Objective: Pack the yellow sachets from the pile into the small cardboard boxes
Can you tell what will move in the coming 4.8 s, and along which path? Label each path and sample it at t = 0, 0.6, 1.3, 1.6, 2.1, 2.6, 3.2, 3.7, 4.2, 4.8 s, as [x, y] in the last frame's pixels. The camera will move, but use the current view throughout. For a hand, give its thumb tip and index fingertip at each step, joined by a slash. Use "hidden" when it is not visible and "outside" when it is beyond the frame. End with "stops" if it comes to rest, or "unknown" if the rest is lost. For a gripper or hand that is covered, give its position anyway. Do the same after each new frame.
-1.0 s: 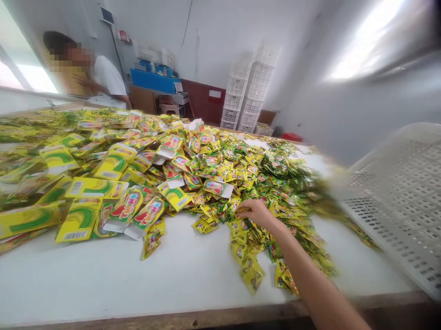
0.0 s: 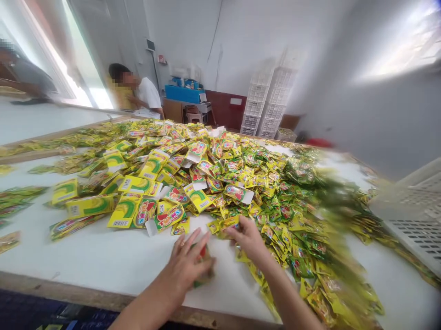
small yellow cardboard box: [203, 265] [214, 282] [215, 287] [214, 289] [214, 293] [211, 285] [217, 287] hidden hidden hidden
small yellow cardboard box: [167, 217] [167, 217] [167, 217] [167, 217] [167, 217] [167, 217] [167, 217] [167, 217] [167, 217] [175, 269]
bunch of yellow-green sachets: [231, 225] [224, 242] [216, 265] [213, 275] hidden hidden hidden hidden hidden hidden
bunch of yellow-green sachets: hidden hidden hidden hidden hidden hidden [235, 219] [224, 273] [228, 273] [217, 303]
left hand: [190, 259]/[209, 253] [218, 270]/[209, 265] [219, 282]/[224, 271] [217, 281]/[220, 277] [211, 278]/[218, 278] [208, 266]/[212, 255] [211, 283]/[225, 269] unknown
right hand: [227, 228]/[232, 229] [223, 251]/[224, 250] [225, 269]/[217, 259] [219, 276]/[216, 274] [223, 278]/[221, 272] [214, 267]/[215, 263] [232, 221]/[236, 211] [226, 268]/[227, 257] [231, 274]/[229, 264] [233, 306]/[218, 294]

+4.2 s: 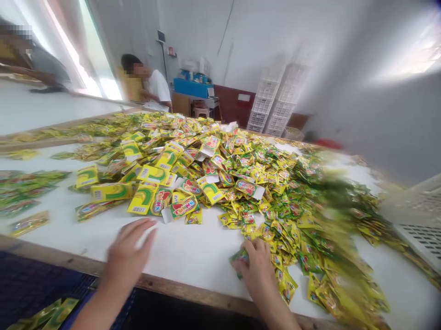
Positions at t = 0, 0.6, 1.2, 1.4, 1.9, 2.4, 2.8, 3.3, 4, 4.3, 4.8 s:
small yellow cardboard box: [182, 207] [195, 251] [260, 272] [269, 278] [266, 282] [268, 282] [270, 285] [267, 279] stops
bunch of yellow-green sachets: [240, 260] [231, 285] [258, 246] [268, 255] [261, 263] [263, 266] hidden hidden hidden hidden hidden
right hand: [243, 261]/[241, 252] [246, 289]/[233, 277] [266, 255]/[256, 257] [274, 258]/[270, 261] [267, 262]/[267, 265] [271, 264]/[267, 268] [265, 304]/[265, 282] [270, 268]/[265, 263] [275, 277]/[272, 271] [272, 274]/[272, 271] [274, 279]/[274, 276]

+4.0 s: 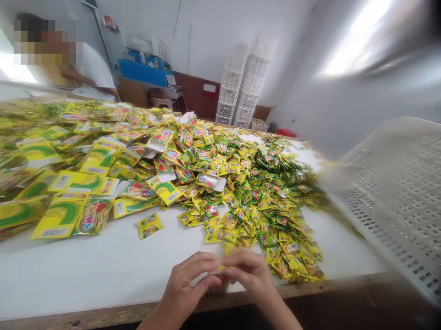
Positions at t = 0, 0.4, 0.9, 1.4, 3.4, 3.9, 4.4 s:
small yellow cardboard box: [165, 189] [165, 189] [165, 189] [165, 189] [165, 189] [173, 230] [191, 253]
bunch of yellow-green sachets: hidden hidden hidden hidden [205, 239] [223, 231] [199, 244]
left hand: [215, 276]/[222, 267] [219, 269]/[223, 269] [213, 281]/[224, 268] [214, 281]/[225, 272] [121, 210]/[117, 207] [176, 232]/[173, 225] [193, 253]/[193, 235]
right hand: [228, 272]/[226, 266] [226, 269]/[226, 266] [227, 274]/[227, 271] [230, 276]/[224, 274] [205, 242]/[210, 238] [218, 233]/[221, 224] [205, 245]/[196, 242]

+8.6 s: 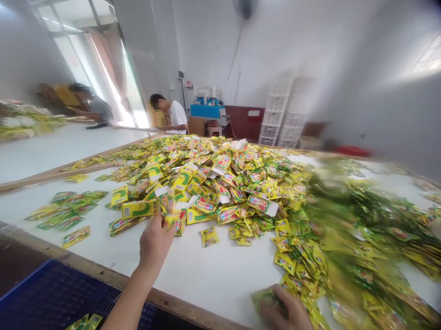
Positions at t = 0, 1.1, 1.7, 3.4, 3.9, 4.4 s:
small yellow cardboard box: [167, 211] [247, 264] [245, 289] [248, 291] hidden hidden
bunch of yellow-green sachets: [267, 302] [252, 254] hidden hidden hidden hidden
bunch of yellow-green sachets: hidden hidden hidden hidden [312, 229] [277, 252]
left hand: [176, 223]/[172, 218] [253, 267]/[245, 257] [240, 269]/[248, 269] unknown
right hand: [264, 294]/[267, 299] [255, 262]/[253, 255] [256, 271]/[253, 265] [253, 292]/[247, 274] [316, 236]/[313, 226] [278, 254]/[275, 249]

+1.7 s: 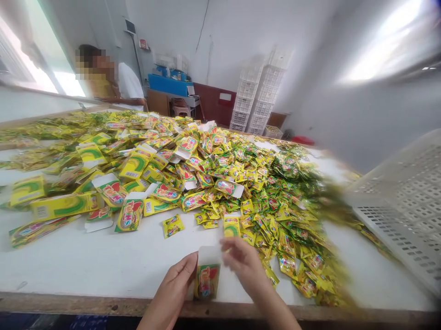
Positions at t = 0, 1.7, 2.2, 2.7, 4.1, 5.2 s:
small yellow cardboard box: [232, 226] [232, 226] [232, 226] [232, 226] [205, 265] [199, 270]
bunch of yellow-green sachets: hidden hidden [270, 207] [240, 232] [221, 239] hidden
right hand: [218, 256]/[215, 250] [216, 275]/[210, 260] [272, 213]/[270, 205] [240, 234]/[238, 230] [224, 243]/[218, 234] [209, 253]/[204, 260]

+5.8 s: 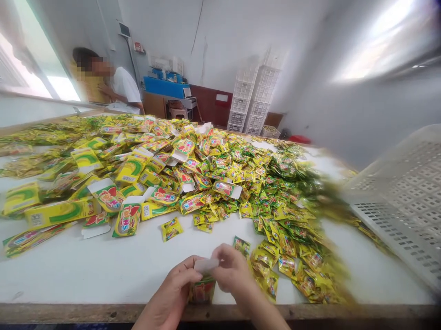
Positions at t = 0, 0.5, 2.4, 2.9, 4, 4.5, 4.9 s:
small yellow cardboard box: [194, 203] [194, 203] [194, 203] [194, 203] [205, 254] [214, 263] [220, 285]
bunch of yellow-green sachets: hidden hidden [242, 224] [239, 256] [232, 226] [228, 247] hidden
left hand: [203, 271]/[212, 261] [202, 261]/[204, 254] [188, 253]/[190, 249] [236, 262]/[236, 260] [202, 262]/[201, 239] [218, 276]/[214, 263] [229, 278]/[227, 268]
right hand: [209, 267]/[211, 263] [205, 260]/[207, 260] [244, 224]/[239, 224] [242, 262]/[239, 255] [230, 233]/[228, 227] [228, 258]/[222, 245] [216, 278]/[217, 276]

